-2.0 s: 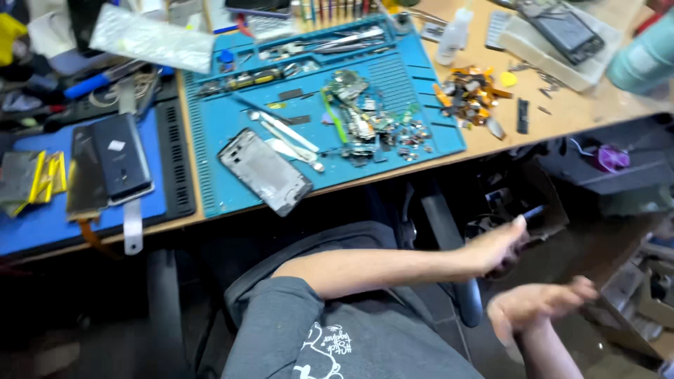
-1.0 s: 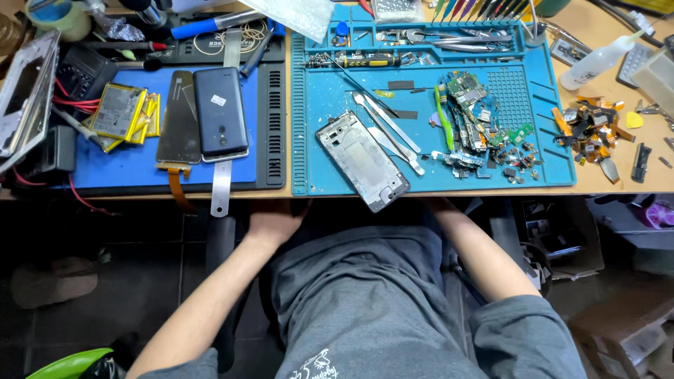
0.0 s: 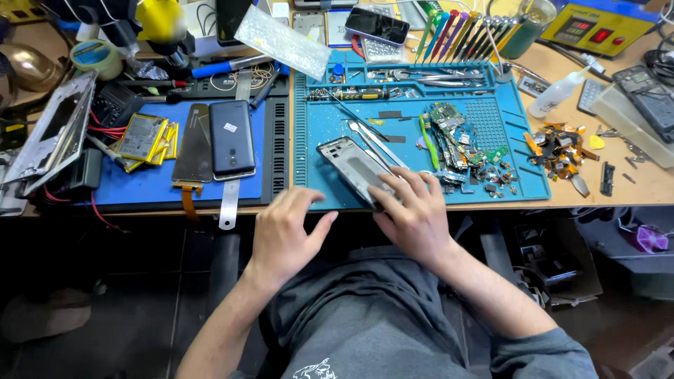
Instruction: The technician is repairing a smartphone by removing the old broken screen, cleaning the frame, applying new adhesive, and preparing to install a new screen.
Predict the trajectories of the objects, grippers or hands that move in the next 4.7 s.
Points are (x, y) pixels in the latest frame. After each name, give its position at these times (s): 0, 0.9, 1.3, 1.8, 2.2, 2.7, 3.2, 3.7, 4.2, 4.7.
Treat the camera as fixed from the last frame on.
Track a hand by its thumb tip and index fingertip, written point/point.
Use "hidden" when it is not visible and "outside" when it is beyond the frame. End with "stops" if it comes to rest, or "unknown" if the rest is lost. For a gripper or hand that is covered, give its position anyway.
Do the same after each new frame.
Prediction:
gray smartphone frame: (358, 172) (370, 203) (373, 206) (369, 203) (372, 192) (395, 242) (416, 253) (371, 205) (330, 165) (336, 178)
left hand: (334, 214)/(325, 201) (352, 217)/(352, 209) (351, 225)/(352, 214) (342, 199)/(338, 211) (352, 195)/(340, 208) (412, 272)/(392, 247) (445, 287)/(415, 260) (366, 197)/(360, 211) (320, 177)/(324, 177) (363, 235)/(349, 182)
right hand: (374, 206)/(371, 190) (417, 213)/(414, 207) (415, 217)/(411, 210) (414, 190)/(407, 189) (418, 170)/(405, 179) (459, 197)/(434, 217) (450, 189)/(440, 216) (429, 164)/(408, 180) (420, 175)/(426, 176) (384, 209)/(383, 202)

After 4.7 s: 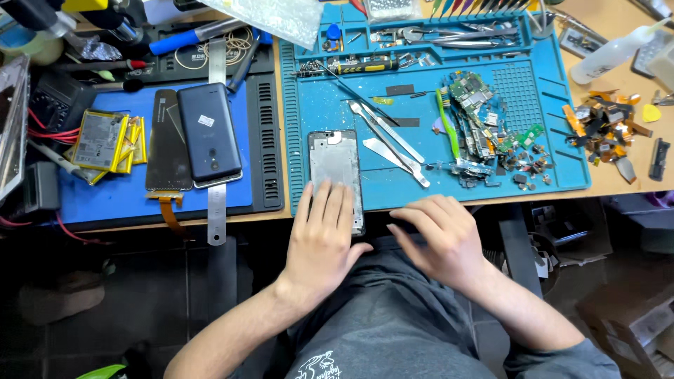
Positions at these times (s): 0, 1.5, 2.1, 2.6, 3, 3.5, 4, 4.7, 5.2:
gray smartphone frame: (336, 179) (342, 187) (330, 212) (338, 187) (347, 185) (359, 254) (363, 263) (375, 310) (369, 300)
green toothbrush: (448, 123) (448, 123) (448, 123) (448, 123) (448, 123) (448, 123) (444, 116) (378, 131) (389, 111)
flat metal pry blade: (385, 154) (385, 154) (380, 149) (393, 149) (393, 149) (393, 149) (393, 149) (376, 151) (388, 138)
double-ended metal spudger: (389, 144) (389, 144) (377, 132) (392, 136) (392, 136) (392, 136) (392, 136) (357, 130) (366, 116)
silver metal tweezers: (396, 135) (396, 135) (380, 124) (395, 121) stops
left hand: (369, 247)/(352, 194) (330, 250)/(332, 252) (286, 243)/(287, 265) (285, 183)/(276, 204) (301, 215)/(294, 212) (359, 277)/(343, 217) (357, 290)/(350, 235) (368, 330)/(369, 284) (361, 324)/(363, 276)
right hand: (394, 224)/(393, 216) (387, 266)/(388, 249) (387, 151)/(393, 141) (358, 215)/(349, 150) (360, 212)/(361, 155) (359, 261)/(346, 219) (438, 139)/(455, 136) (387, 157)/(393, 161) (398, 132)/(405, 125)

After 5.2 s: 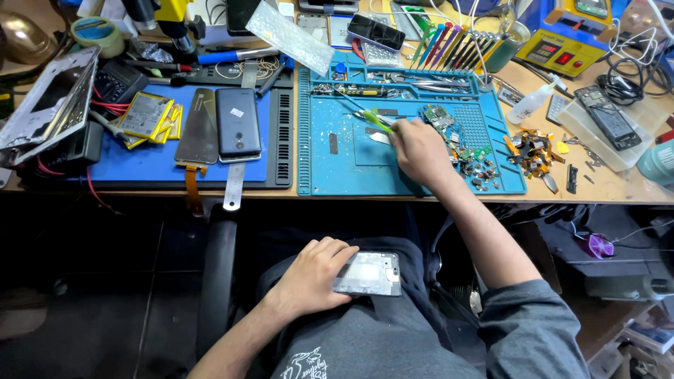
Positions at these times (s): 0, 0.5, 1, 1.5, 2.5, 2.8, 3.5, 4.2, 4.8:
gray smartphone frame: (360, 273) (383, 320) (386, 355) (378, 341) (376, 334) (377, 339) (380, 347) stops
green toothbrush: (381, 124) (415, 185) (387, 171) (327, 182) (340, 117) (336, 117) (341, 137) (333, 107) (331, 179)
double-ended metal spudger: (368, 118) (388, 127) stops
left hand: (351, 296)/(356, 251) (369, 342)/(385, 289) outside/(396, 325) (362, 363)/(386, 309) (361, 359)/(383, 303) (359, 365)/(384, 308) (363, 369)/(387, 316) (364, 371)/(386, 313) (364, 375)/(385, 314)
right hand: (390, 135)/(394, 133) (413, 197)/(418, 197) (385, 185)/(387, 188) (347, 185)/(347, 187) (351, 121)/(351, 122) (345, 120)/(345, 123) (352, 140)/(353, 145) (343, 109)/(342, 112) (342, 166)/(342, 168)

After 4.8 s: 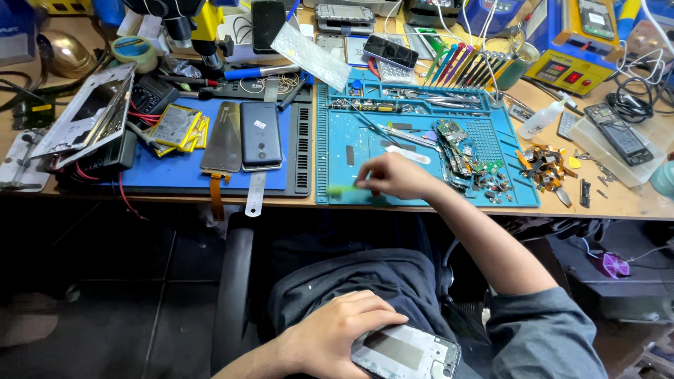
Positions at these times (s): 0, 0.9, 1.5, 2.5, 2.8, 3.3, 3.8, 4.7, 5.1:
gray smartphone frame: (400, 353) (399, 362) (395, 357) (395, 356) (394, 358) (400, 359) (402, 362) (366, 300) (345, 173)
green toothbrush: (348, 189) (348, 208) (347, 166) (349, 114) (328, 134) (355, 146) (333, 213) (353, 234) (408, 197)
left hand: outside/(404, 321) outside/(406, 330) outside/(401, 324) (381, 377)/(401, 325) outside/(400, 325) outside/(404, 329) outside/(408, 329) (355, 323)/(369, 263) (339, 202)/(337, 154)
right hand: (359, 177)/(358, 179) (371, 200)/(371, 202) (366, 156)/(364, 160) (349, 126)/(349, 130) (342, 129)/(346, 135) (360, 153)/(364, 159) (351, 210)/(354, 215) (368, 248)/(360, 241) (422, 200)/(417, 195)

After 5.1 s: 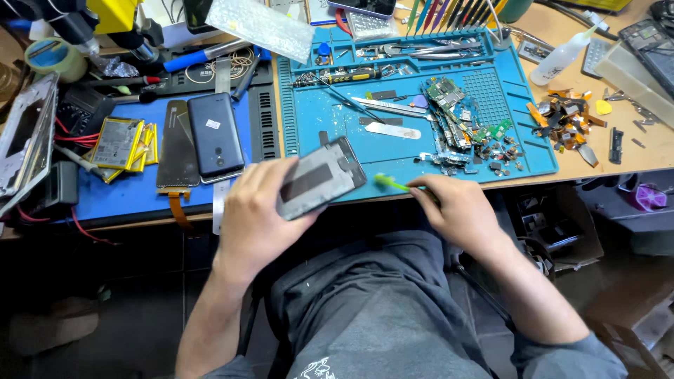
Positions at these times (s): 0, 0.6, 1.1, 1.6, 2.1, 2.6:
gray smartphone frame: (312, 181) (285, 119) (339, 166) (336, 159) stops
green toothbrush: (398, 185) (350, 118) (408, 64) (380, 125) (339, 123) (339, 123)
left hand: (312, 213)/(297, 162) (300, 146)/(266, 96) (345, 200)/(332, 140) (354, 186)/(338, 138) (353, 181)/(333, 139) (350, 180)/(332, 138)
right hand: (413, 191)/(407, 185) (353, 135)/(352, 138) (422, 70)/(416, 66) (390, 120)/(387, 113) (394, 143)/(408, 127) (396, 136)/(407, 122)

